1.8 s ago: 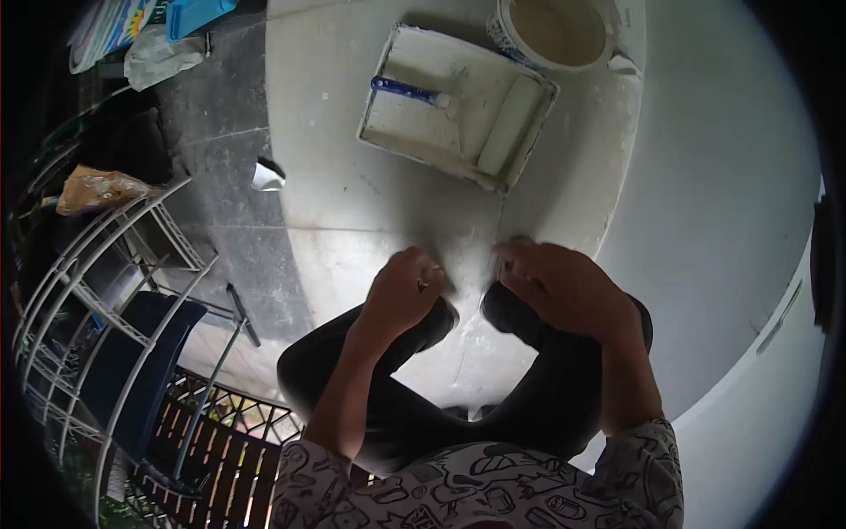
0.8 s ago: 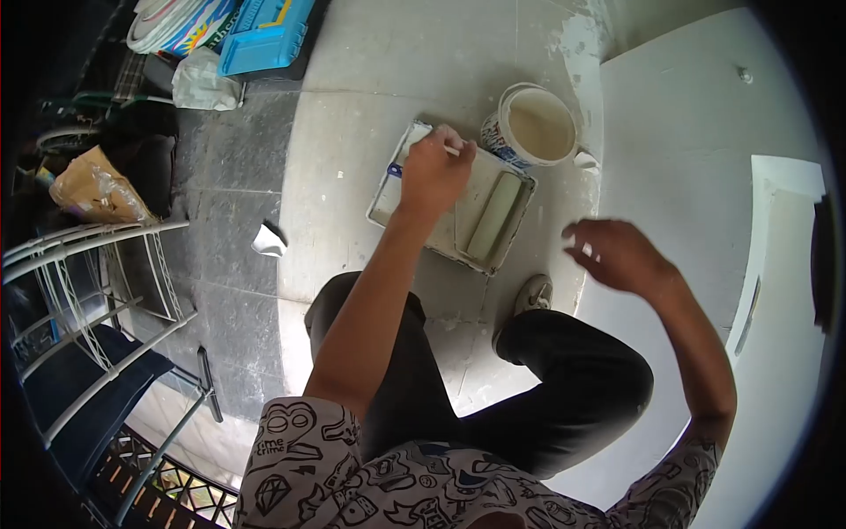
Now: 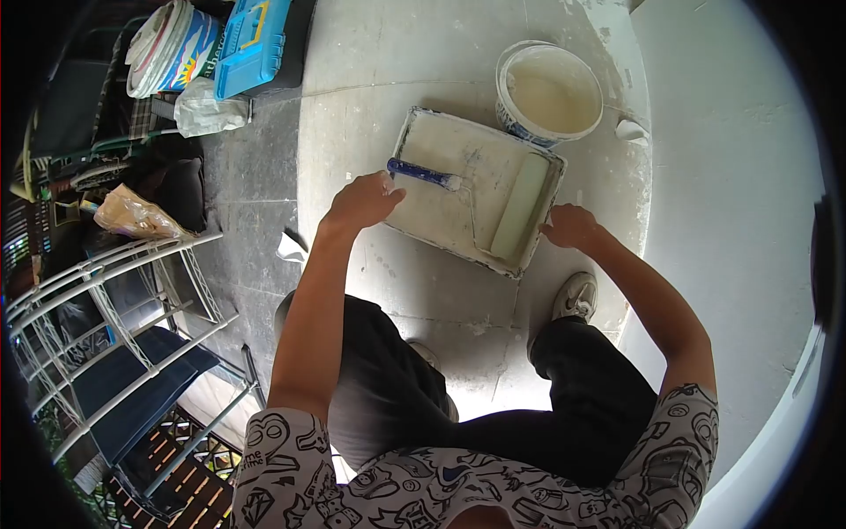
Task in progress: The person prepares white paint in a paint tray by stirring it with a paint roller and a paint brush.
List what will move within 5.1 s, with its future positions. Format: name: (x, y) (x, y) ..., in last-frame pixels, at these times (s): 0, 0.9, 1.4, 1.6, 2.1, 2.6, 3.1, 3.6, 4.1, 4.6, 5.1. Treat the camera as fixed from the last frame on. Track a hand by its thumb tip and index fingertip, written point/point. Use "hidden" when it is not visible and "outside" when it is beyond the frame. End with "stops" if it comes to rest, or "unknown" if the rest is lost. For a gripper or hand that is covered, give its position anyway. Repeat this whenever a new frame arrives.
white paint tray: (473, 192) (486, 227) (487, 227) (486, 227) (486, 228) (483, 227) (478, 228) (481, 229) (481, 229) (488, 227) (496, 232)
paint roller with blue handle: (476, 192) (476, 192) (476, 192) (476, 192) (476, 192) (476, 192) (476, 192) (476, 192) (498, 223) (502, 226) (506, 233)
left hand: (401, 191)/(385, 192) (333, 175)/(328, 178) (336, 189)/(326, 194) (340, 194)/(329, 197) (341, 203)/(329, 203) (340, 205)/(325, 205) (345, 202)/(329, 201) (347, 202)/(332, 203) (376, 191)/(358, 190) (396, 200)/(380, 197) (392, 201)/(375, 199)
right hand: (543, 227)/(555, 224) (543, 210)/(548, 209) (465, 186)/(456, 178) (468, 189)/(453, 180) (465, 188)/(448, 179) (460, 187)/(452, 181) (459, 198)/(449, 184) (391, 211)/(402, 207) (470, 245)/(472, 236) (455, 266)/(456, 227) (453, 272)/(469, 250)

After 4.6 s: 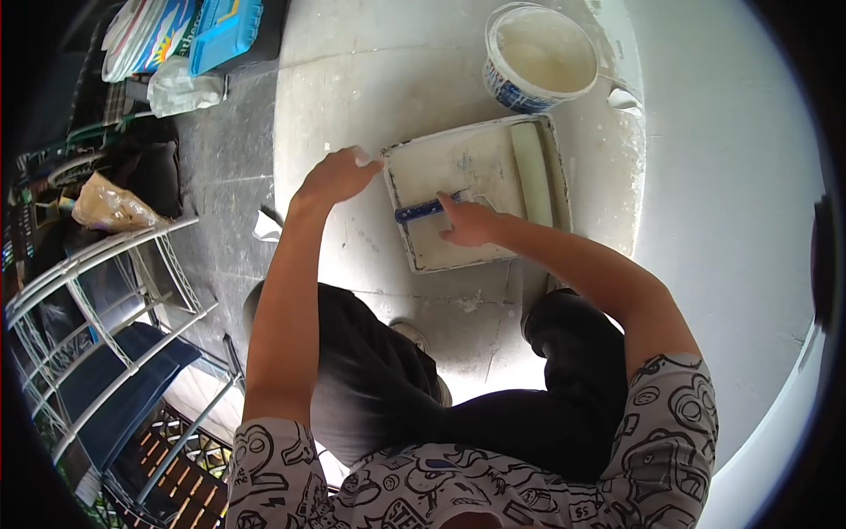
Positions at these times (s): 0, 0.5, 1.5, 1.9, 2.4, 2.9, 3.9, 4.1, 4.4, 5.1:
white paint tray: (478, 193) (487, 197) (575, 221) stops
paint roller with blue handle: (492, 193) (497, 200) (578, 219) (566, 209) (587, 229) (571, 217) (586, 252) (581, 246) (570, 223) (556, 210)
left hand: (378, 163)/(360, 162) (374, 164)/(356, 164) (497, 206)/(475, 190) (499, 217)/(486, 202) (496, 199)/(484, 197) (495, 196)/(485, 195) (494, 199)/(488, 193) (494, 197)/(487, 193) (493, 197)/(486, 195) (497, 195)/(496, 175)
right hand: (443, 236)/(443, 194) (441, 241)/(458, 219) (611, 272)/(617, 262) (599, 261)/(604, 253) (626, 269)/(631, 283) (609, 262)/(618, 276) (614, 306)/(621, 306) (615, 299)/(622, 301) (606, 272)/(611, 279) (593, 267)/(603, 256)

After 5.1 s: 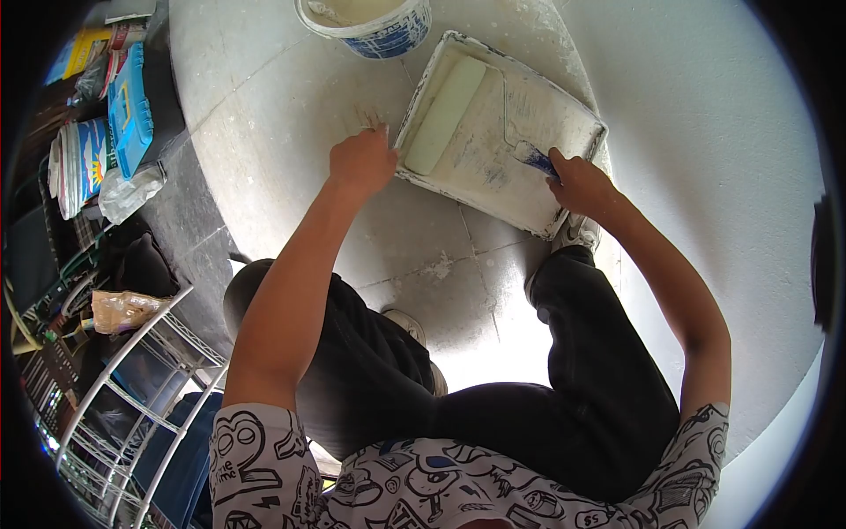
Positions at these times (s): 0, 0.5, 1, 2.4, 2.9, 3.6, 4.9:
left hand: (391, 151)/(385, 130) (428, 172)/(426, 134) (430, 176)/(430, 134) (401, 153)/(399, 127) stops
right hand: (546, 179)/(556, 162) (543, 178)/(556, 164) (546, 185)/(554, 165) (559, 163)/(580, 167) (552, 171)/(570, 166) (549, 204)/(557, 199) (541, 212)/(543, 173)

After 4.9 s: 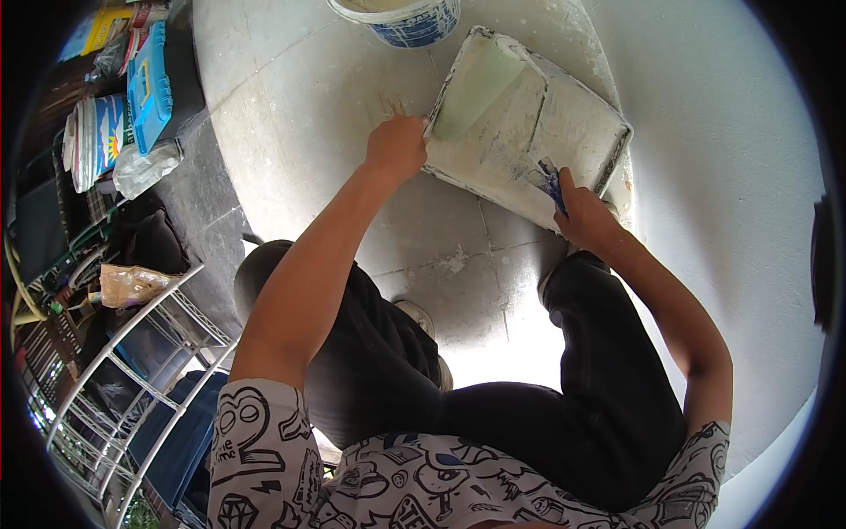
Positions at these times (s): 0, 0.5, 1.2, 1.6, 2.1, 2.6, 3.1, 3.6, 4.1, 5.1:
paint roller with blue handle: (513, 126) (508, 128) (506, 126) (499, 127) (494, 141) (514, 138) (501, 135) (515, 130) (510, 121) (486, 104)
right hand: (560, 213)/(565, 174) (560, 219)/(563, 175) (563, 214)/(561, 172) (563, 215)/(559, 173) (558, 229)/(554, 185) (577, 220)/(577, 184) (563, 208)/(564, 181) (576, 201)/(580, 180) (553, 161)/(566, 159) (509, 125)/(527, 118)

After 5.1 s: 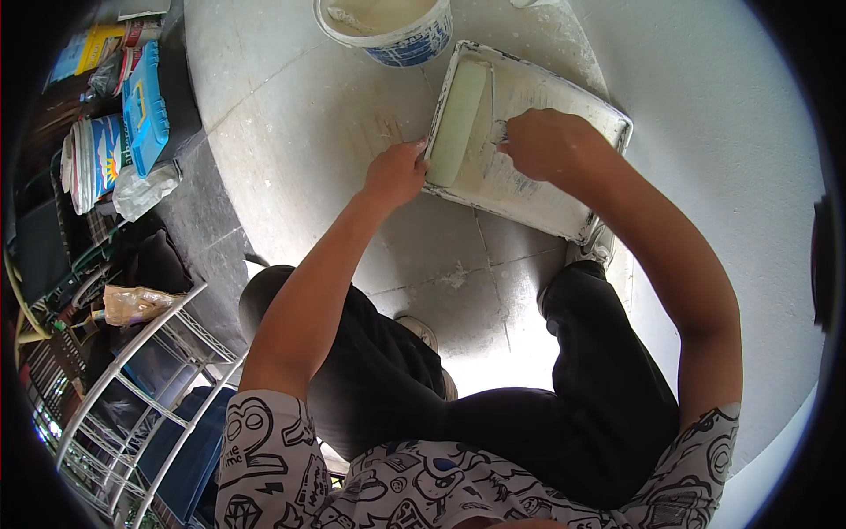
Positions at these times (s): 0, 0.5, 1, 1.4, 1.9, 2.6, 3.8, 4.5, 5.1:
white paint tray: (526, 142) (524, 140) (526, 140) (526, 142) (525, 141) (510, 168) stops
paint roller with blue handle: (481, 128) (490, 132) (494, 131) (498, 135) (560, 160) (496, 147) (454, 80) (452, 87) (452, 87)
left hand: (424, 162)/(424, 138) (425, 162)/(422, 141) (429, 160)/(424, 145) (429, 159)/(424, 141) (424, 158)/(417, 136) (411, 137)/(405, 101) (448, 56)/(404, 56) (459, 208)/(453, 181) (428, 192)/(421, 154)
right hand: (504, 150)/(522, 140) (564, 163)/(556, 152) (573, 168)/(564, 152) (568, 172)/(564, 152) (625, 202)/(629, 190) (528, 221)/(539, 201) unknown

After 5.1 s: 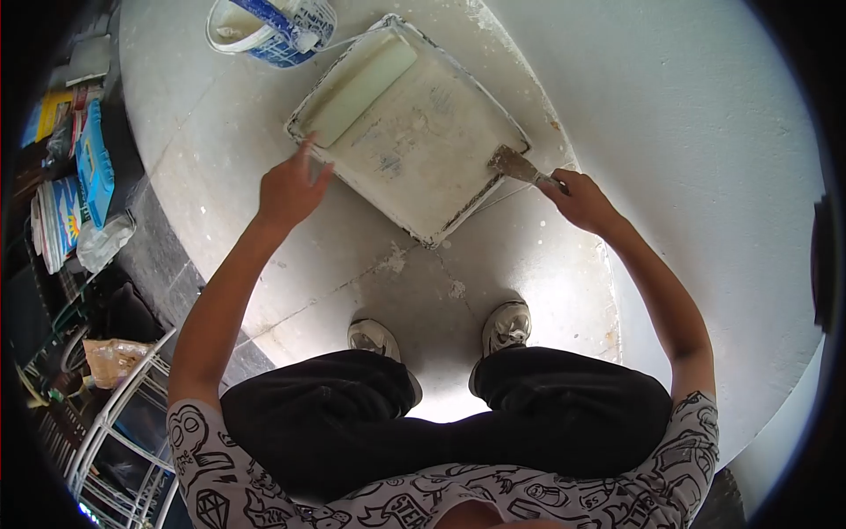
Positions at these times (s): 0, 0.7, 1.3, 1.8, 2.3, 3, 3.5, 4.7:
white paint tray: (407, 130) (409, 129) (407, 130) (405, 133) (407, 135) (407, 137) (399, 138) (414, 110)
metal paint scraper: (527, 172) (528, 173) (521, 150) (523, 150) (515, 157) (512, 162) (510, 156) (508, 154)
left hand: (328, 166)/(312, 130) (335, 133)/(296, 106) (335, 134)/(302, 106) (338, 156)/(298, 103) (338, 149)/(294, 103) (336, 145)/(293, 103) (350, 175)/(335, 200) (354, 147)/(336, 150)
right hand: (544, 185)/(558, 196) (541, 185)/(556, 195) (536, 170)/(550, 174) (539, 166)/(549, 170) (532, 173)/(541, 177) (530, 178)/(538, 181) (530, 174)/(538, 174) (526, 165)/(542, 165)

